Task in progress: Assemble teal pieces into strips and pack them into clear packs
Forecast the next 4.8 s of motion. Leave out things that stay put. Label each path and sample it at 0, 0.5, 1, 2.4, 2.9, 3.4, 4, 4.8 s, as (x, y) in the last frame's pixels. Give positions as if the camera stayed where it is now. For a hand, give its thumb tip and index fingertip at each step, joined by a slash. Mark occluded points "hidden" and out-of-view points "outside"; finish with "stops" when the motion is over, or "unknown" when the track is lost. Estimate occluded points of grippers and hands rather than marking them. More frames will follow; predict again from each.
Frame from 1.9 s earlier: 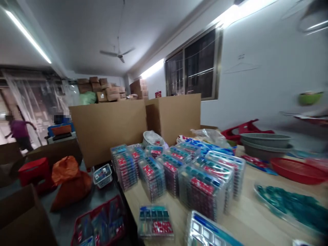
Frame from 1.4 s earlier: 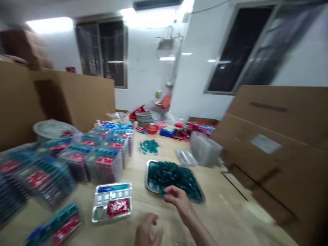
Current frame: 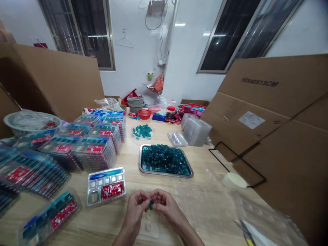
small teal piece: (151, 204) (153, 201) (149, 190) (148, 187) stops
small teal piece: hidden hidden hidden hidden (145, 167) (149, 182) (150, 187) (151, 197)
left hand: (152, 199)/(149, 201) (152, 201)/(149, 197) (145, 191)/(148, 190) (146, 188)/(148, 186) (146, 187)/(147, 187) (150, 182)/(150, 183) (150, 188)/(148, 188) (151, 197)/(148, 192)
right hand: (152, 208)/(151, 199) (152, 205)/(155, 198) (154, 191)/(150, 189) (151, 168)/(149, 167) (147, 168)/(145, 167) (151, 181)/(150, 179) (152, 189)/(150, 184) (150, 202)/(148, 196)

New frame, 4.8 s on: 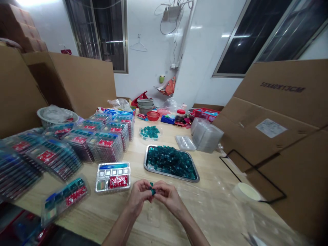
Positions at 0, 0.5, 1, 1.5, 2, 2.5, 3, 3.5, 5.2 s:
small teal piece: (153, 192) (152, 192) (152, 190) (148, 191) (150, 185) (147, 187) (151, 182) stops
small teal piece: hidden hidden hidden hidden hidden hidden hidden (153, 182) (151, 189)
left hand: (154, 192)/(151, 188) (152, 196)/(153, 193) (151, 196)/(153, 194) (154, 197)/(152, 192) (146, 195)/(146, 193) (145, 197)/(149, 194) (147, 198)/(153, 191) (153, 187)/(153, 182) (150, 191)/(152, 190)
right hand: (152, 196)/(151, 190) (157, 196)/(153, 198) (156, 196)/(154, 198) (150, 199)/(149, 195) (156, 191)/(153, 189) (154, 193)/(149, 195) (161, 168)/(155, 168) (153, 186)/(154, 182) unknown

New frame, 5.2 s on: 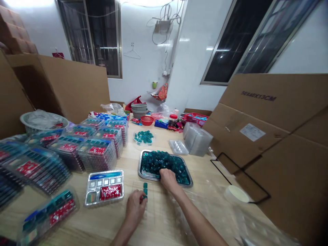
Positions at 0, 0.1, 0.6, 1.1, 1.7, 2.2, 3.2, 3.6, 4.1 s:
small teal piece: hidden hidden hidden (151, 191) (146, 195) (145, 202) (146, 205) stops
left hand: (144, 199)/(146, 198) (144, 199)/(146, 198) (143, 200)/(145, 198) (147, 195)/(151, 193) (145, 196)/(145, 200) (146, 196)/(143, 197) (145, 203)/(140, 200) (143, 206)/(142, 202) (143, 203)/(142, 202)

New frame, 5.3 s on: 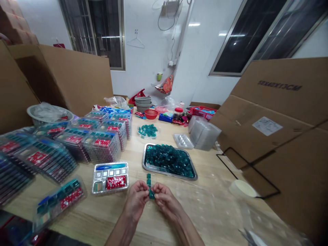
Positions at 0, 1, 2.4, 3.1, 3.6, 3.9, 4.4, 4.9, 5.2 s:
small teal piece: hidden hidden hidden hidden hidden (159, 175) (153, 190) (152, 191) (147, 195)
left hand: (151, 193)/(146, 189) (146, 194)/(147, 192) (145, 193)/(146, 192) (147, 190)/(147, 189) (147, 189)/(147, 190) (148, 185)/(147, 187) (152, 190)/(150, 187) (148, 196)/(146, 193) (140, 198)/(143, 196)
right hand: (155, 197)/(156, 191) (156, 198)/(150, 196) (149, 198)/(145, 203) (165, 162)/(163, 164) (164, 164)/(162, 163) (158, 174)/(160, 174) (154, 192)/(154, 186) (152, 192)/(152, 191) (151, 197)/(148, 197)

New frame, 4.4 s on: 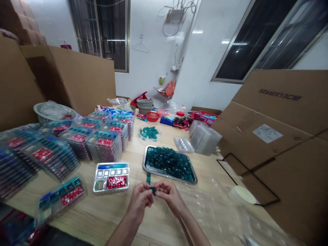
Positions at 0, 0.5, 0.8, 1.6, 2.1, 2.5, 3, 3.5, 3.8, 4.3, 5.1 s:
small teal piece: (149, 174) (149, 174) (149, 174) (145, 190) (134, 209) (128, 192) (122, 173) (120, 171) (120, 172) (118, 168) (79, 167)
small teal piece: (149, 180) (149, 180) (149, 180) (143, 196) (130, 215) (123, 195) (116, 173) (114, 172) (114, 172) (112, 169) (71, 171)
small teal piece: (148, 187) (148, 187) (148, 187) (141, 203) (126, 223) (118, 199) (109, 173) (108, 172) (108, 173) (106, 170) (62, 175)
small teal piece: (148, 193) (148, 193) (146, 198) (139, 210) (124, 230) (115, 202) (106, 173) (106, 172) (107, 172) (105, 170) (58, 177)
small teal piece: (153, 191) (153, 193) (147, 196) (136, 218) (122, 201) (112, 188) (100, 173) (99, 173) (101, 172) (99, 171) (49, 182)
clear plastic blister lid: (148, 187) (148, 187) (148, 187) (139, 203) (123, 220) (116, 200) (109, 177) (109, 177) (109, 178) (108, 175) (64, 180)
clear pack tray with red and blue contents: (111, 177) (111, 177) (111, 177) (111, 177) (111, 177) (111, 177) (111, 177) (111, 177) (112, 178) (110, 177) (67, 182)
left hand: (152, 191)/(150, 188) (148, 197)/(146, 194) (140, 199)/(143, 197) (132, 211)/(137, 212) outside/(125, 238) unknown
right hand: (155, 193)/(155, 187) (152, 193)/(153, 192) (151, 198)/(148, 198) (144, 214)/(138, 219) (139, 210)/(132, 215) unknown

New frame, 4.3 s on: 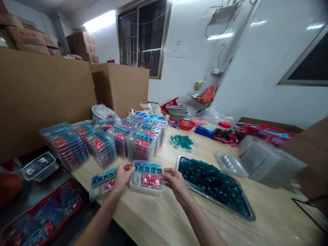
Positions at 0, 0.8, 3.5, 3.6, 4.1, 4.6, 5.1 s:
small teal piece: (159, 171) (126, 161) hidden hidden hidden hidden hidden
small teal piece: (153, 170) (120, 162) hidden hidden hidden hidden hidden
small teal piece: (147, 169) (113, 164) hidden hidden hidden hidden hidden
small teal piece: (141, 169) (106, 165) hidden hidden hidden hidden hidden
small teal piece: (136, 168) (100, 167) hidden hidden hidden hidden hidden
clear plastic blister lid: (147, 175) (111, 168) (140, 180) stops
clear pack tray with red and blue contents: (147, 177) (112, 170) (140, 182) stops
clear plastic blister lid: hidden hidden (193, 232) (193, 233) (188, 237) (187, 231) (182, 219)
left hand: (135, 167)/(133, 166) (101, 166)/(99, 163) (173, 212)/(171, 202) (173, 212)/(171, 202) (173, 215)/(173, 206) (170, 211)/(168, 203) (178, 222)/(176, 208)
right hand: (161, 171)/(164, 171) (142, 164)/(143, 162) outside outside outside/(212, 243) outside outside

